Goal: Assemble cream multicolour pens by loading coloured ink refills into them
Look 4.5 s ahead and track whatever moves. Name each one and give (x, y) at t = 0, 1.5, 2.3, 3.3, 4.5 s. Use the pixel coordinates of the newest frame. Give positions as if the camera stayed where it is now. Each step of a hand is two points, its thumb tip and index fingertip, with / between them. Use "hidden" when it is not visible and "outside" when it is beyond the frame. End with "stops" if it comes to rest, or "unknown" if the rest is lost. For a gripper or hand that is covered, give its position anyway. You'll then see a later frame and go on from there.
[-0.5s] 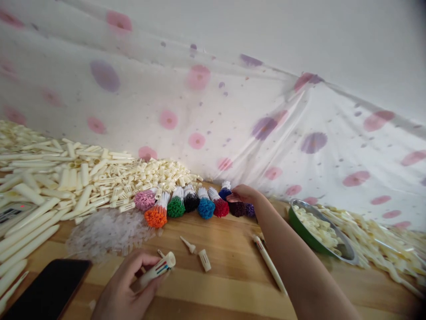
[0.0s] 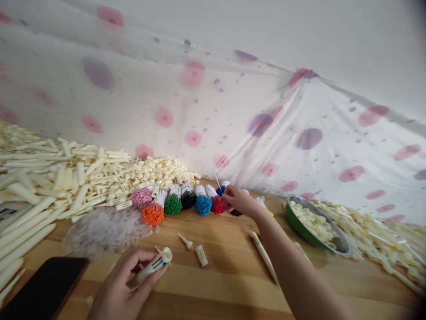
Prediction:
cream multicolour pen barrel: (153, 266) (154, 268) (157, 273) (164, 278) (164, 278)
dark blue ink refill: (219, 186) (188, 269) (187, 275) (184, 277) (182, 274)
left hand: (160, 267)/(157, 263) (152, 266)/(160, 266) (155, 271)/(165, 269) (162, 277)/(170, 271) (162, 275)/(169, 272)
right hand: (219, 196)/(219, 197) (208, 271)/(207, 282) (205, 277)/(205, 288) (191, 283)/(184, 283) (189, 272)/(180, 280)

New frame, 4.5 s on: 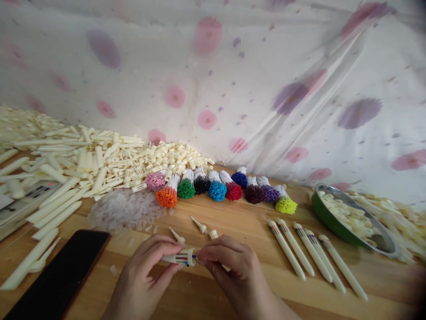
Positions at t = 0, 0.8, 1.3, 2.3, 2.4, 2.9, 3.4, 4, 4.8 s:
cream multicolour pen barrel: (176, 258) (175, 254) (170, 249) (164, 246) (164, 246) (165, 247) (167, 250) (169, 254) (176, 262)
dark brown ink refill: hidden hidden hidden hidden hidden hidden (221, 235) (203, 263) (199, 265)
left hand: (175, 255)/(181, 253) (167, 252)/(180, 248) (169, 246)/(174, 249) unknown
right hand: (202, 256)/(193, 263) (194, 264)/(187, 255) (205, 249)/(195, 240) (254, 186)/(255, 185) (255, 186)/(256, 186) (256, 185)/(255, 186) (248, 243)/(251, 252) (228, 267)/(230, 282) (210, 267)/(211, 280)

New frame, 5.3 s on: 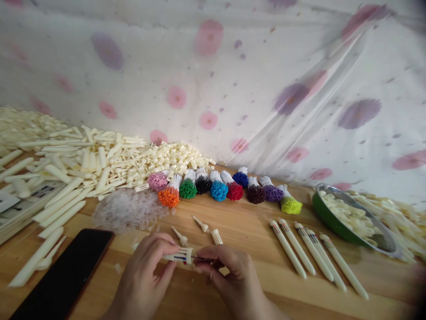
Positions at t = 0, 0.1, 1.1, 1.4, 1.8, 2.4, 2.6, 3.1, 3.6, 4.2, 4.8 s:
left hand: (167, 253)/(177, 256) (167, 251)/(177, 254) (167, 248)/(179, 251) (166, 247)/(177, 251) (167, 247)/(179, 251) (167, 248)/(179, 253) (168, 249)/(180, 253) (167, 249)/(180, 253) (165, 248)/(176, 254) (174, 253)/(174, 249) (175, 259)/(178, 256)
right hand: (196, 264)/(194, 260) (198, 262)/(194, 258) (198, 257)/(190, 247) (199, 256)/(192, 249) (196, 257)/(193, 255) (196, 255)/(191, 253) (194, 258)/(190, 254) (195, 260)/(184, 256) (202, 257)/(190, 251) (283, 182)/(284, 181) (273, 188)/(277, 186)

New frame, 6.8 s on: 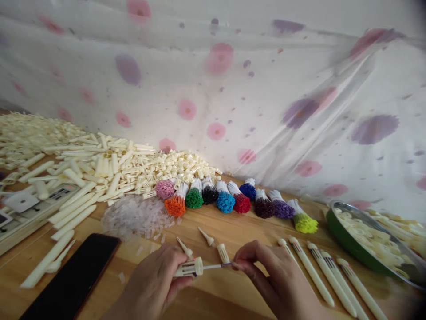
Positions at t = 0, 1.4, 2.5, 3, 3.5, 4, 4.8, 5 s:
cream multicolour pen barrel: (186, 268) (191, 282) (189, 274) (188, 274) (191, 277) (189, 276) (181, 261) (181, 262)
left hand: (185, 272)/(192, 264) (190, 284)/(193, 277) (191, 280)/(193, 273) (190, 277)/(193, 270) (193, 281)/(196, 276) (187, 276)/(192, 272) (184, 264)/(182, 261) (186, 265)/(182, 261)

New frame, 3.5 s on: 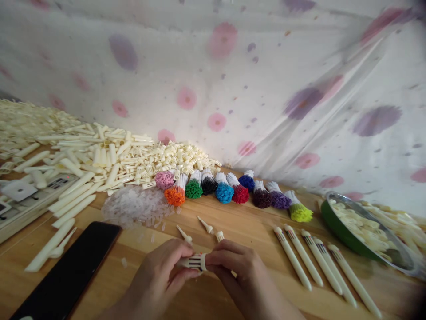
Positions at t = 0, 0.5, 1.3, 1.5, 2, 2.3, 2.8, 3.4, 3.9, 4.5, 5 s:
cream multicolour pen barrel: (191, 261) (189, 260) (181, 247) (181, 247) (183, 250) (183, 250) (178, 244) (183, 250) (186, 253) (190, 258) (188, 257)
yellow ink refill: hidden hidden hidden hidden hidden hidden (229, 236) (211, 256) (214, 256) (210, 263) (206, 261)
left hand: (192, 264)/(195, 260) (187, 260)/(192, 256) (184, 249)/(182, 247) (185, 251)/(182, 247) (185, 250)/(183, 247) (187, 251)/(184, 250) (177, 243)/(180, 240) (180, 246)/(183, 244) (187, 250)/(189, 245) (191, 258)/(194, 250) (189, 254)/(192, 249)
right hand: (208, 260)/(199, 273) (205, 274)/(198, 268) (302, 204)/(304, 205) (295, 204)/(297, 203) (294, 203)/(291, 203) (292, 203)/(289, 203) (258, 245)/(261, 254) (233, 260)/(235, 274) (234, 260)/(237, 273) (221, 265)/(222, 277) (212, 268)/(201, 262)

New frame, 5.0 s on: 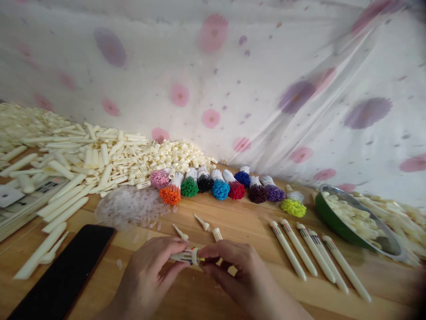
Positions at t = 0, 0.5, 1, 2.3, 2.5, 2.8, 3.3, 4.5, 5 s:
cream multicolour pen barrel: (183, 256) (183, 256) (184, 260) (184, 258) (185, 257) (186, 255) (182, 254) (177, 243) (172, 248)
cream pen plunger with thin stem: (202, 222) (202, 222) (202, 222) (202, 222) (202, 222) (202, 222) (202, 222) (202, 221) (226, 227)
left hand: (184, 253)/(187, 248) (183, 254)/(186, 247) (190, 266)/(193, 253) (186, 258)/(188, 250) (181, 255)/(187, 249) (177, 254)/(186, 248) (175, 252)/(184, 249) (170, 244)/(178, 237) (177, 246)/(177, 242)
right hand: (207, 265)/(196, 260) (208, 260)/(197, 259) (217, 258)/(202, 260) (207, 258)/(197, 264) (203, 257)/(194, 267) (198, 263)/(194, 269) (204, 260)/(195, 250) (205, 229)/(205, 221) (227, 237)/(230, 230)

